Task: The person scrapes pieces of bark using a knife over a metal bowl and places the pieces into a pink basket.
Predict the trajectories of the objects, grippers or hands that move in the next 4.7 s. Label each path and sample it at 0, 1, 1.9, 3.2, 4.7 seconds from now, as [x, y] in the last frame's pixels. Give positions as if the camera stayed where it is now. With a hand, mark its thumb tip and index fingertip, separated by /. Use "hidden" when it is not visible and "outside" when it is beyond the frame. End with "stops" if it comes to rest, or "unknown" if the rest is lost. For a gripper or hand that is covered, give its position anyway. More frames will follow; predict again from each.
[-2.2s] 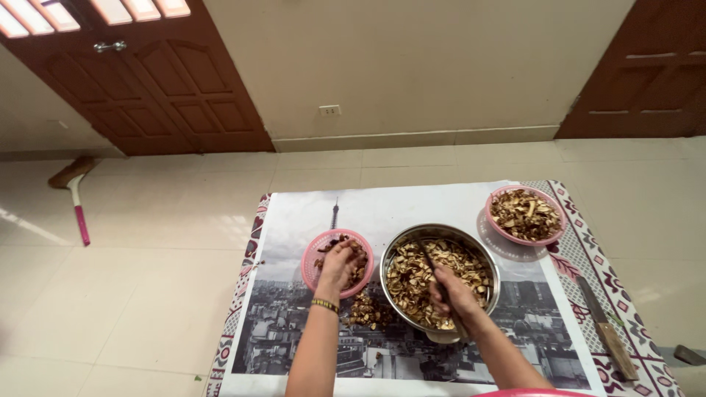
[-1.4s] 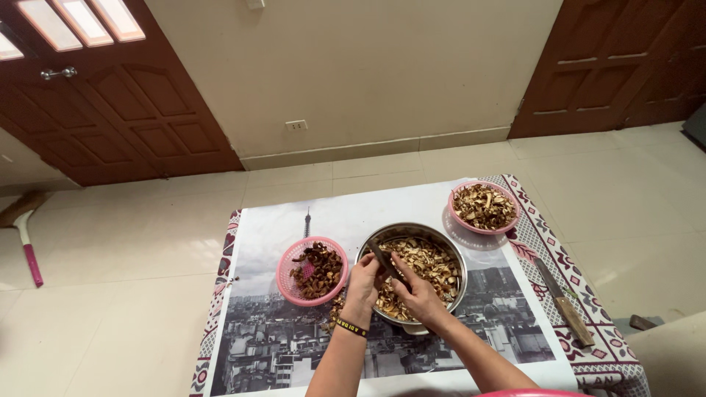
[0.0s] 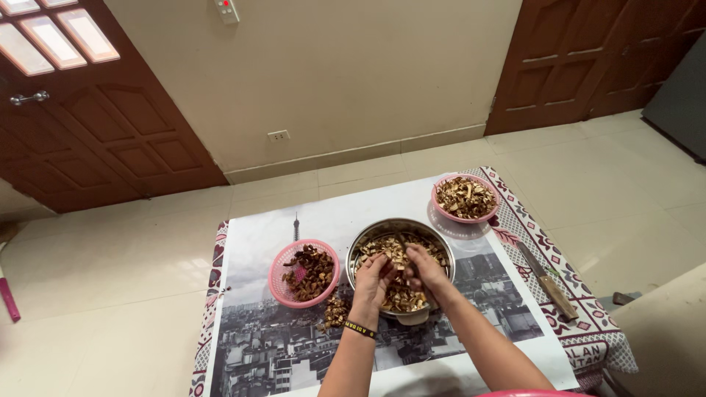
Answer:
dark-bladed knife with wooden handle: [419, 277] [403, 280] [410, 277] [393, 270] [412, 271]
handful of brown bark pieces: [387, 268] [379, 266] [379, 263] [373, 260] hidden
left hand: [383, 256]/[385, 254] [374, 255]/[377, 253] [375, 248]/[377, 249] [373, 243]/[377, 242] [320, 272]/[316, 256]
right hand: [406, 249]/[400, 248] [397, 266]/[394, 248] [401, 257]/[400, 242] [385, 267]/[380, 247] [407, 259]/[400, 257]

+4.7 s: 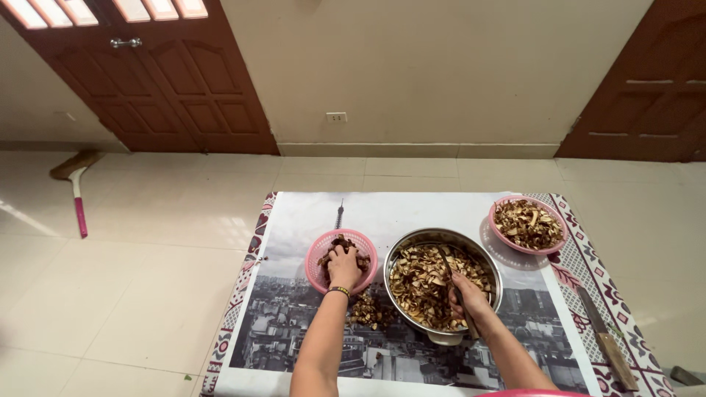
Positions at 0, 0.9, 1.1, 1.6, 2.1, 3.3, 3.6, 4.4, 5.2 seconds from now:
dark-bladed knife with wooden handle: [456, 290] [455, 293] [454, 294] [455, 294] [434, 285] [444, 278] [442, 282] [442, 281] [453, 274]
handful of brown bark pieces: hidden [343, 259] [347, 252] [368, 254] [407, 259] [420, 259] [425, 261] stops
left hand: [357, 265]/[356, 249] [353, 264]/[351, 253] [358, 249]/[355, 243] [373, 255]/[378, 244] [411, 253]/[419, 245] [415, 250]/[422, 247] [421, 249]/[427, 250] [421, 249]/[425, 251] [422, 253]/[429, 256]
right hand: [453, 276]/[445, 272] [451, 277]/[442, 271] [451, 281]/[448, 267] [452, 279]/[445, 265] [429, 283]/[426, 256] [443, 265]/[437, 247] [439, 267]/[431, 251] [441, 272]/[433, 252] [454, 259]/[442, 254]

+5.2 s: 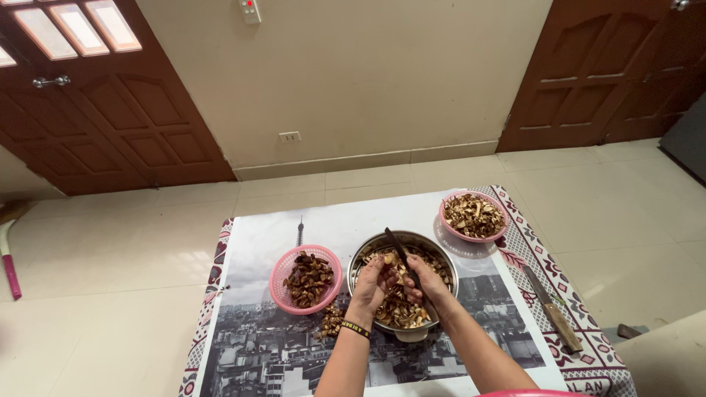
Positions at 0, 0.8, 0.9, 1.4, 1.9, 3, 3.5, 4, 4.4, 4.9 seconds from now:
dark-bladed knife with wooden handle: [410, 272] [406, 280] [405, 279] [413, 275] [416, 275] [399, 283] [392, 289] [382, 293] [373, 299] [361, 307]
handful of brown bark pieces: [386, 265] [387, 268] [388, 268] [389, 263] [382, 265] [380, 276] [368, 280] [356, 279] [344, 287] [337, 296]
left hand: [380, 257]/[388, 259] [386, 255]/[386, 259] [387, 257]/[387, 260] [385, 255]/[392, 253] [379, 253]/[381, 246] [375, 270]/[379, 265] [366, 265]/[371, 269] [364, 275]/[373, 274] [355, 283]/[362, 286] [348, 296]/[353, 294]
right hand: [409, 258]/[398, 255] [404, 267]/[391, 259] [404, 265]/[394, 262] [410, 260]/[400, 253] [413, 260]/[402, 252] [395, 270]/[386, 256] [386, 278]/[375, 261] [380, 294]/[375, 269] [369, 303]/[361, 277] [354, 304]/[350, 293]

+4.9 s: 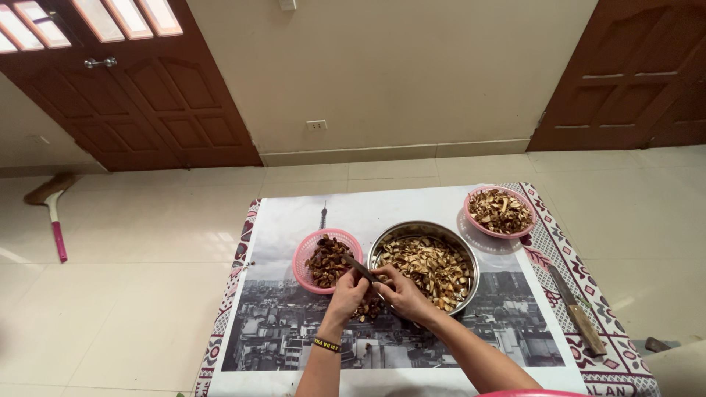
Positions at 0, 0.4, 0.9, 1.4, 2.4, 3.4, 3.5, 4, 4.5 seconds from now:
dark-bladed knife with wooden handle: [381, 287] [384, 281] [374, 292] [395, 273] [429, 267] stops
handful of brown bark pieces: [357, 276] [352, 284] [341, 264] [376, 258] [412, 248] stops
left hand: [368, 277]/[373, 276] [354, 276]/[357, 280] [341, 264]/[342, 258] [373, 250]/[376, 249] [409, 241]/[410, 242] [414, 247]/[417, 244] [411, 244]/[414, 242] [412, 245]/[417, 243] [407, 245]/[410, 243]
right hand: [374, 284]/[371, 273] [381, 266]/[368, 272] [367, 273]/[370, 296] [390, 268]/[388, 243] [426, 252]/[421, 240] [421, 253]/[419, 240] [430, 253]/[424, 244] [420, 261]/[420, 240] [428, 250]/[418, 243]

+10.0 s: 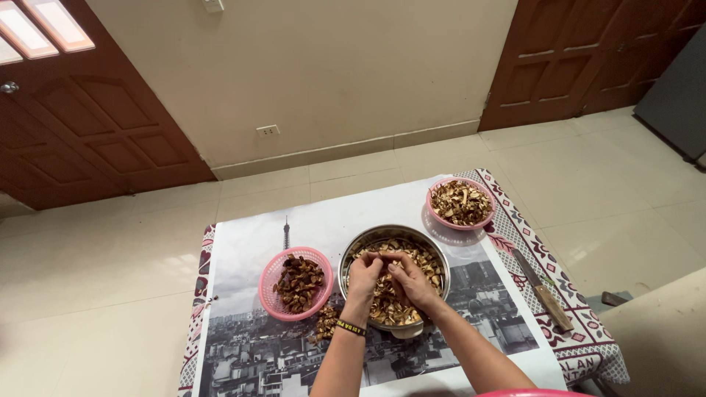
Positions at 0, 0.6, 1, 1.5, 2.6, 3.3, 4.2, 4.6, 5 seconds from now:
dark-bladed knife with wooden handle: [397, 280] [395, 276] [393, 274] [396, 278] [414, 281] [403, 284] [418, 283] [414, 282] [411, 288]
left hand: [380, 257]/[382, 256] [372, 253]/[380, 253] [378, 256]/[385, 259] [369, 251]/[378, 251] [376, 257]/[381, 258] [379, 257]/[384, 258] [312, 266]/[312, 267] [304, 277]/[300, 272] [302, 280]/[295, 268]
right hand: [391, 265]/[381, 257] [389, 273]/[384, 253] [389, 271]/[385, 254] [393, 268]/[389, 252] [406, 259]/[399, 253] [397, 267]/[390, 256] [412, 269]/[408, 257] [408, 272]/[404, 261] [406, 274]/[401, 263]

